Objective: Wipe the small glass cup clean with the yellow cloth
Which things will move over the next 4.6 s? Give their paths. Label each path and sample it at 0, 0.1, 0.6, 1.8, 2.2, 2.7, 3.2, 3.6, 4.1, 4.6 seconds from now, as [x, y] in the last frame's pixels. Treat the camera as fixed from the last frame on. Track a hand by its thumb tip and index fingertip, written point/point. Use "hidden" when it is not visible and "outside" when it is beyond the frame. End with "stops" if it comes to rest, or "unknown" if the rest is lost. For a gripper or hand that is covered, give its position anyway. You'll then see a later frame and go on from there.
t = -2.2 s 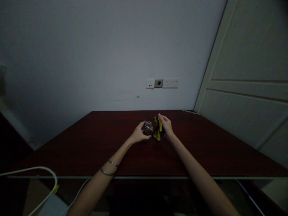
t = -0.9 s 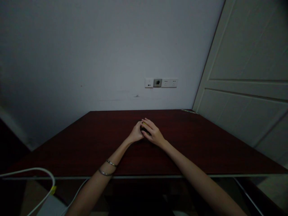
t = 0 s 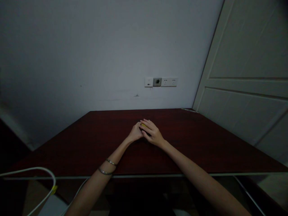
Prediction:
small glass cup: [142, 128] [142, 128] [147, 127] [145, 129] [148, 128] [148, 128] [143, 126] stops
yellow and black cloth: [144, 126] [146, 125] [150, 128] [148, 127] [155, 133] [155, 131] [157, 131] [151, 130] [157, 133] [158, 135]
left hand: [147, 132]/[147, 123] [148, 133]/[147, 124] [151, 134]/[149, 127] [151, 135]/[148, 126] [151, 136]/[149, 125] [151, 136]/[148, 125] [146, 126]/[146, 127] [146, 126]/[147, 129] [148, 136]/[146, 120] [148, 135]/[147, 123]
right hand: [144, 132]/[139, 126] [145, 129]/[141, 124] [151, 121]/[147, 118] [148, 124]/[144, 121] [151, 119]/[147, 119] [152, 119]/[148, 117] [149, 133]/[148, 116] [145, 136]/[144, 119] [146, 130]/[145, 120] [146, 129]/[144, 124]

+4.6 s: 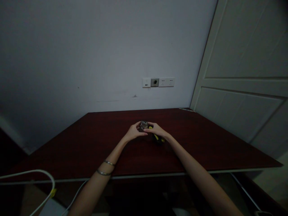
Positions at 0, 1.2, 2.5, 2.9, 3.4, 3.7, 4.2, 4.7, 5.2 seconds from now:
yellow and black cloth: [157, 135] hidden hidden [152, 131] [145, 126] [150, 134] [152, 135] [149, 131] [144, 124]
left hand: [147, 135]/[145, 124] [147, 131]/[145, 123] [149, 135]/[145, 126] [150, 135]/[147, 123] [148, 131]/[146, 125] [148, 133]/[146, 127] [148, 134]/[145, 124] [145, 126]/[145, 125] [137, 121]/[142, 123]
right hand: [145, 129]/[142, 124] [141, 125]/[137, 117] [140, 122]/[138, 118] [146, 115]/[141, 115] [144, 120]/[138, 116] [142, 120]/[137, 118] [143, 119]/[139, 118] [150, 117]/[150, 114] [142, 127]/[143, 120]

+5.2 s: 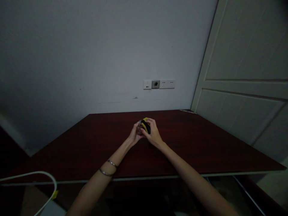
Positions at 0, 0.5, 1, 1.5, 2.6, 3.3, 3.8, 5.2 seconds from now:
yellow and black cloth: [146, 125] [143, 123] [145, 121] [144, 119] [141, 130] [143, 124] [146, 122] [143, 131]
right hand: [143, 129]/[145, 122] [145, 132]/[141, 124] [147, 127]/[143, 120] [146, 124]/[141, 119] [141, 137]/[137, 134] [143, 130]/[138, 125] [147, 126]/[142, 122] [143, 139]/[137, 134]

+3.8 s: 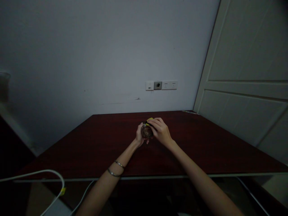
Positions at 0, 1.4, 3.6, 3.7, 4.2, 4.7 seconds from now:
yellow and black cloth: [150, 122] [147, 131] [144, 130] [144, 129] [148, 130] [143, 132]
left hand: [142, 123]/[151, 132] [144, 124]/[151, 129] [142, 125]/[149, 124] [142, 124]/[149, 124] [143, 124]/[149, 128] [142, 125]/[149, 126]
right hand: [151, 126]/[146, 122] [147, 139]/[141, 134] [146, 132]/[140, 125] [146, 132]/[141, 124] [149, 131]/[145, 122] [145, 135]/[141, 126]

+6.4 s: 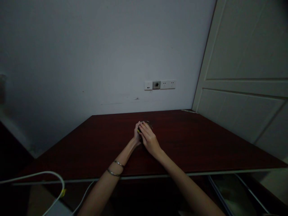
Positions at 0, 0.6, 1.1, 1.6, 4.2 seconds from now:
right hand: [143, 133]/[139, 125] [145, 134]/[141, 126] [146, 137]/[140, 128] [150, 138]/[143, 129] [147, 131]/[143, 122]

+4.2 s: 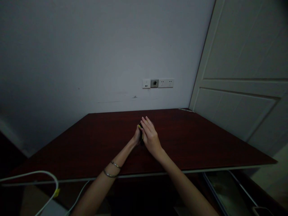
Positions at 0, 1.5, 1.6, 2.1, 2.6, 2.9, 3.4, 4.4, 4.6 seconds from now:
yellow and black cloth: [141, 132] [144, 130] [141, 133] [145, 131] [143, 130] [143, 129] [144, 131] [150, 132] [151, 133]
left hand: [141, 122]/[146, 123] [138, 121]/[145, 125] [138, 120]/[145, 124] [138, 120]/[146, 126] [140, 121]/[147, 126] [139, 120]/[145, 128] [138, 119]/[146, 126] [149, 128]/[144, 121] [150, 129]/[145, 122]
right hand: [144, 130]/[140, 120] [146, 133]/[143, 124] [145, 135]/[140, 126] [149, 134]/[144, 125] [146, 133]/[142, 124] [146, 132]/[141, 123] [147, 136]/[143, 127] [155, 119]/[154, 116] [156, 121]/[154, 118]

